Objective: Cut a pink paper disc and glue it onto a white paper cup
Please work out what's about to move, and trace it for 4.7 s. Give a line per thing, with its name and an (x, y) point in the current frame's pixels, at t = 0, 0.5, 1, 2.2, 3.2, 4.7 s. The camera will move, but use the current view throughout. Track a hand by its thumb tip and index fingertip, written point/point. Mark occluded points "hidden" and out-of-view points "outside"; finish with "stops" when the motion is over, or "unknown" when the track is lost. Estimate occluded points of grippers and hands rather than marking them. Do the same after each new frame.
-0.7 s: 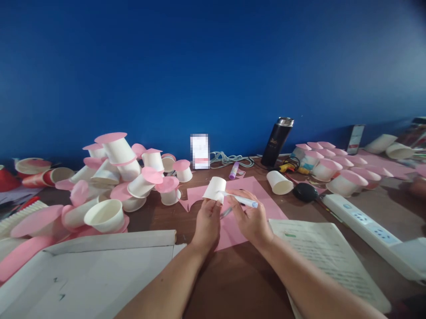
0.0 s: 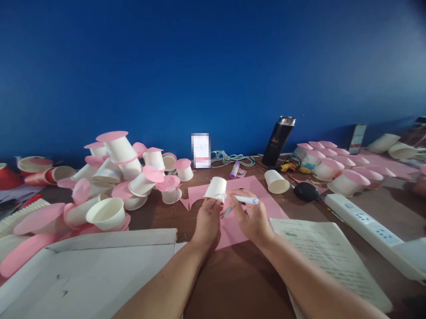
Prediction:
left hand: (221, 198)/(224, 209) (223, 197)/(227, 197) (225, 197)/(228, 197) (224, 202)/(228, 211) (222, 199)/(225, 209) (220, 196)/(226, 199)

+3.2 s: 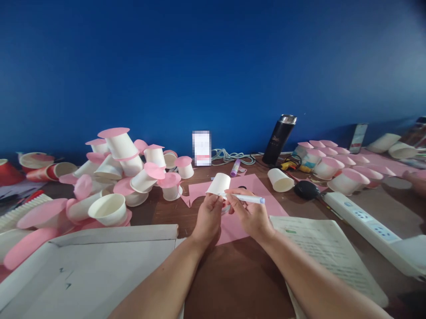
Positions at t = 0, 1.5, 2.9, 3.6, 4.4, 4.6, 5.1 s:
left hand: (223, 196)/(226, 205) (221, 193)/(226, 196) (218, 191)/(220, 194) (221, 191)/(223, 193) (222, 192)/(227, 194) stops

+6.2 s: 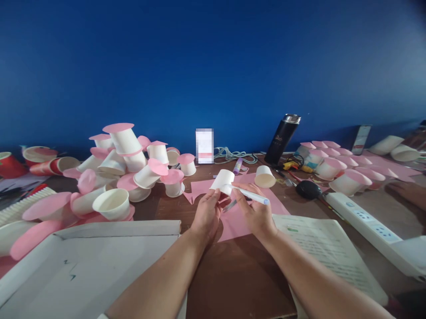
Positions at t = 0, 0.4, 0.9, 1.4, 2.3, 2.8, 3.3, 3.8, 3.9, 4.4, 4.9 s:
white and lavender marker pen: (252, 195) (254, 192) (252, 193) (253, 190) (253, 191) (252, 188) (247, 186) (253, 186) stops
right hand: (236, 191)/(232, 186) (237, 189)/(233, 186) (237, 191)/(232, 187) (237, 190)/(233, 188) (237, 190)/(232, 188) (237, 188)/(233, 192) (242, 180)/(240, 188) (237, 186)/(238, 193) (237, 187)/(236, 193) (237, 188)/(233, 187) (236, 189)/(232, 188)

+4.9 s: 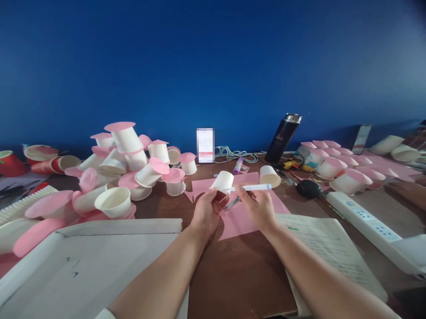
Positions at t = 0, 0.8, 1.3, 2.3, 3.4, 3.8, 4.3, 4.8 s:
left hand: (216, 189)/(220, 188) (222, 188)/(225, 189) (225, 187)/(228, 187) (229, 192)/(231, 198) (225, 189)/(228, 195) (225, 189)/(229, 193) (224, 187)/(226, 187) (224, 187)/(228, 187)

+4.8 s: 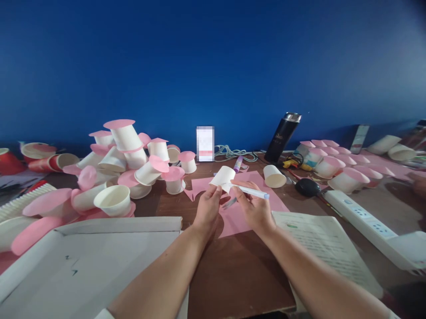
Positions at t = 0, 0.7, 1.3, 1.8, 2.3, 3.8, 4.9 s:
white and lavender marker pen: (251, 191) (251, 190) (252, 190) (260, 189) (253, 190) (248, 196) (250, 194)
left hand: (224, 185)/(228, 185) (226, 187)/(230, 187) (228, 188)/(231, 195) (226, 186)/(227, 188) (227, 186)/(228, 187) (229, 188)/(232, 192) (228, 188)/(230, 194)
right hand: (236, 188)/(232, 183) (237, 187)/(232, 183) (238, 187)/(232, 183) (243, 186)/(239, 178) (237, 188)/(233, 184) (234, 190)/(230, 187) (233, 191)/(229, 189)

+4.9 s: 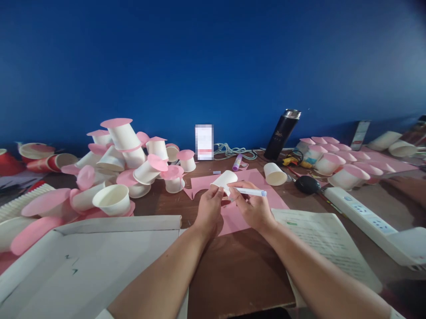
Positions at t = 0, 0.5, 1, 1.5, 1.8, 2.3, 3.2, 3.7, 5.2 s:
right hand: (232, 189)/(228, 187) (231, 189)/(227, 187) (231, 189)/(228, 187) (232, 189)/(228, 187) (232, 189)/(228, 187) (236, 184)/(232, 184) (238, 183)/(234, 181) stops

